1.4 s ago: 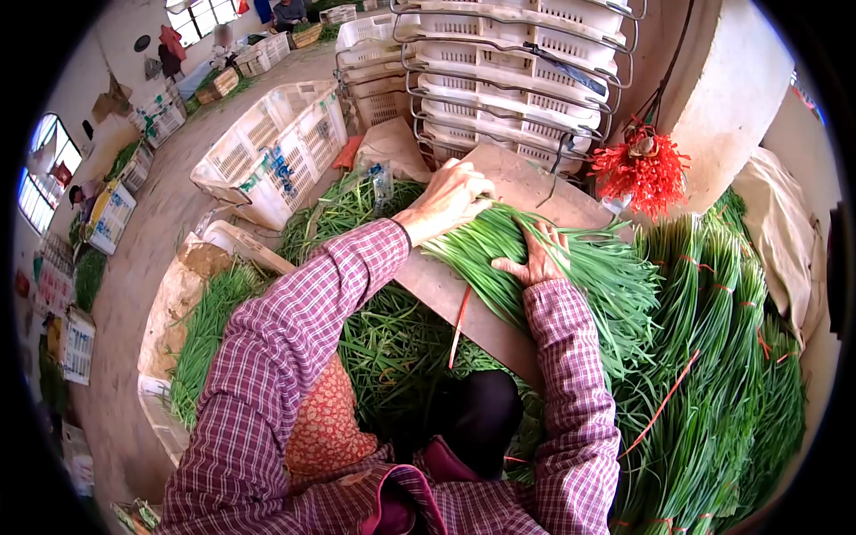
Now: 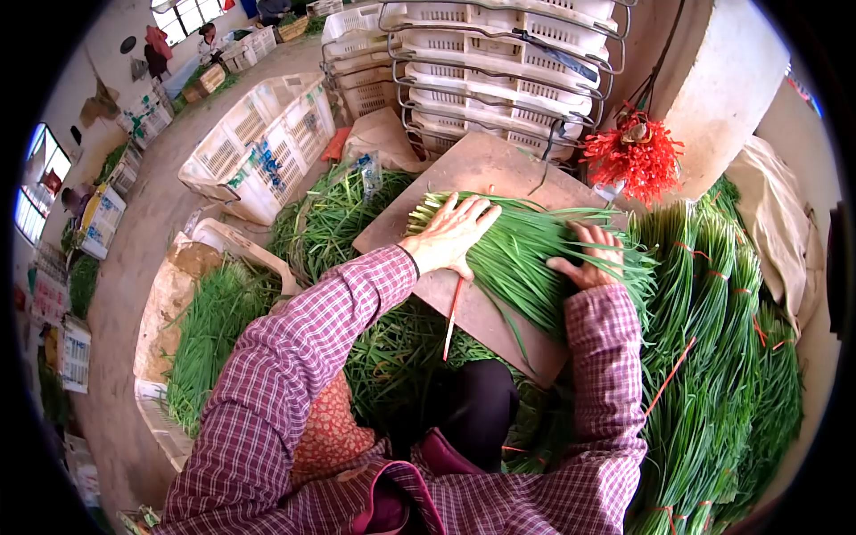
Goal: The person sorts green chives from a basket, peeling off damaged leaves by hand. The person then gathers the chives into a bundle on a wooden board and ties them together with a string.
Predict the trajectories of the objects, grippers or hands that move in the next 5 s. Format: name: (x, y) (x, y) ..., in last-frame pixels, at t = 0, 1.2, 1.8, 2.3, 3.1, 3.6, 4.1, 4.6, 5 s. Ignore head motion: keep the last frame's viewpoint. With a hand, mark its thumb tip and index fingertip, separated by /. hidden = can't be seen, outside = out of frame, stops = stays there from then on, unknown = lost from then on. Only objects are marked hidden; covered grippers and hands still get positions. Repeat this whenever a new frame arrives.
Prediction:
bundle of green chives: (532, 257) (534, 265) (539, 262) (532, 258) (545, 258) (543, 268) (536, 330) (532, 329) (527, 333)
red tying string: (452, 316) (453, 312) (487, 302) (500, 255) (497, 260) (489, 272) (504, 328) (501, 325) (507, 317)
left hand: (464, 271)/(497, 207) (470, 270)/(495, 209) (466, 285)/(496, 204) (468, 274)/(493, 212) (487, 192)/(480, 190) (518, 210)/(512, 210) (519, 293)/(515, 287) (506, 295)/(506, 290) (491, 350)/(508, 304)
right hand: (551, 266)/(573, 225) (468, 340)/(456, 325) (498, 320)/(496, 315) (505, 228)/(515, 228) (503, 226)/(508, 221) (498, 245)/(506, 232) (508, 320)/(519, 316) (504, 314)/(511, 308) (503, 321)/(515, 316)

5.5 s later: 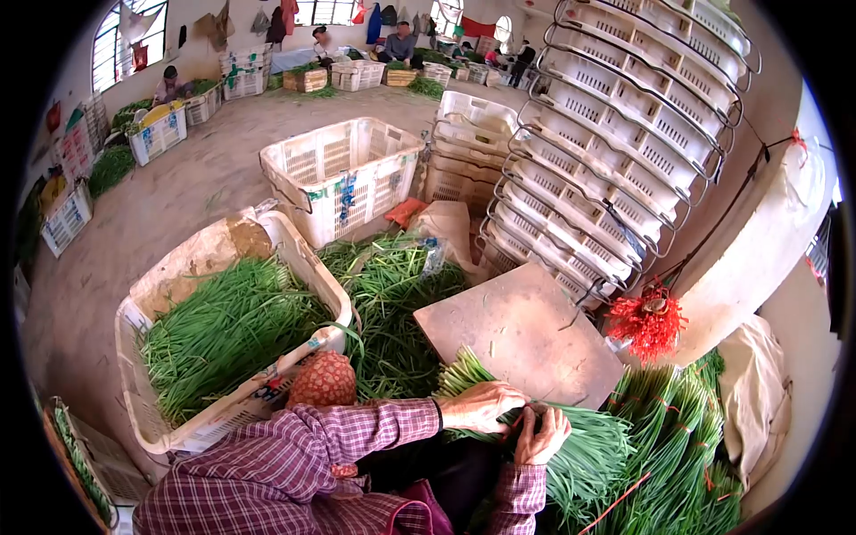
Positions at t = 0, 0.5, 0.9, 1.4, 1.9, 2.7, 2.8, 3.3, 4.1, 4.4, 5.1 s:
bundle of green chives: (542, 431) (551, 425) (552, 424) (552, 417) (548, 414) (538, 410) (536, 400) (471, 398) (579, 296) (638, 284) (566, 377)
red tying string: (522, 417) hidden hidden hidden (555, 382) (553, 395) (571, 398) (486, 411) (532, 384) (566, 373) (529, 386)
left hand: (504, 428)/(525, 401) (487, 433)/(524, 373) (497, 419)/(531, 369) (529, 395)/(522, 392) (521, 401)/(525, 389) (424, 341)/(428, 329) (400, 341)/(412, 344) (455, 339)/(495, 356) (510, 395)/(531, 323) (596, 367)/(605, 303) (608, 347)/(596, 308)
right hand: (529, 410)/(534, 410) (546, 381)/(541, 383) (542, 384)/(540, 388) (561, 369)/(557, 374) (550, 380)/(554, 376) (565, 388)/(557, 387) (590, 393)/(580, 392) (532, 405)/(514, 408) (570, 379)/(566, 376) (610, 368)/(607, 361) (554, 406)/(543, 404)

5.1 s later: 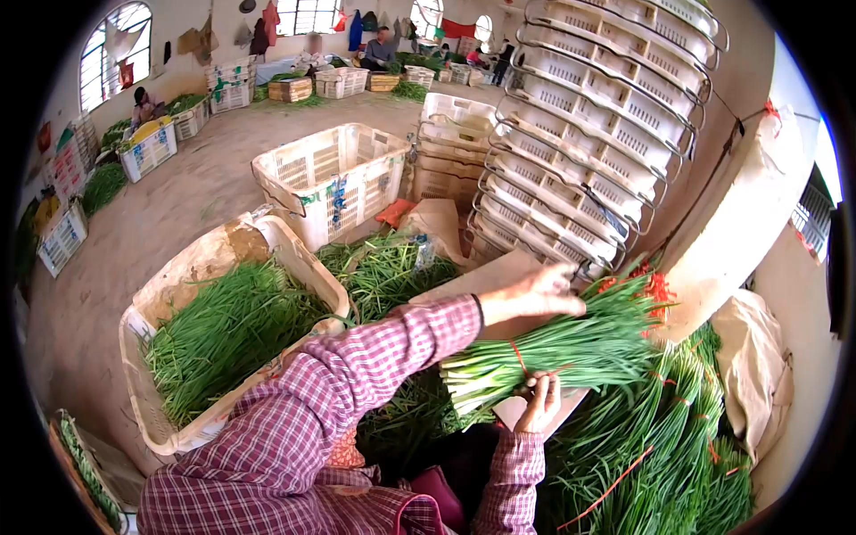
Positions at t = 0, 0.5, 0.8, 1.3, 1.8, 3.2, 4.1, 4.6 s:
bundle of green chives: (555, 348) (538, 365) (531, 370) (529, 370) (529, 370) (527, 373) (531, 370) (534, 365)
left hand: (587, 307)/(575, 276) (501, 474)/(526, 463) (480, 425)/(496, 407) (470, 403)/(488, 381) (451, 378)/(468, 354) (420, 344)/(438, 311) (408, 330)/(427, 291) (392, 279)/(411, 234)
right hand: (546, 376)/(536, 375) (521, 376)/(516, 376) stops

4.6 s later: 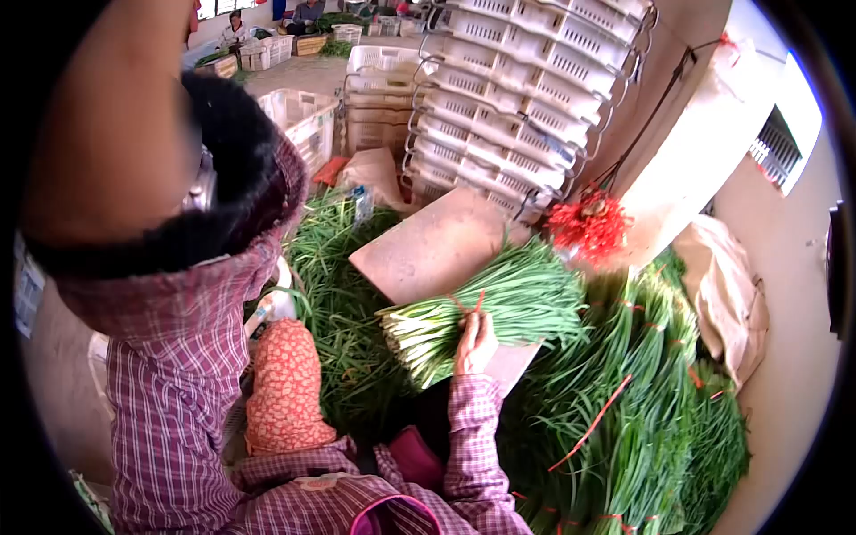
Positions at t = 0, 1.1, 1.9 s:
bundle of green chives: (488, 305) (490, 310) (508, 310)
red tying string: (472, 306) (473, 306) (491, 290)
left hand: (287, 233)/(307, 180) outside (427, 352)/(443, 284)
right hand: (476, 311)/(470, 313) (477, 315)/(469, 315) (487, 297)/(478, 297)

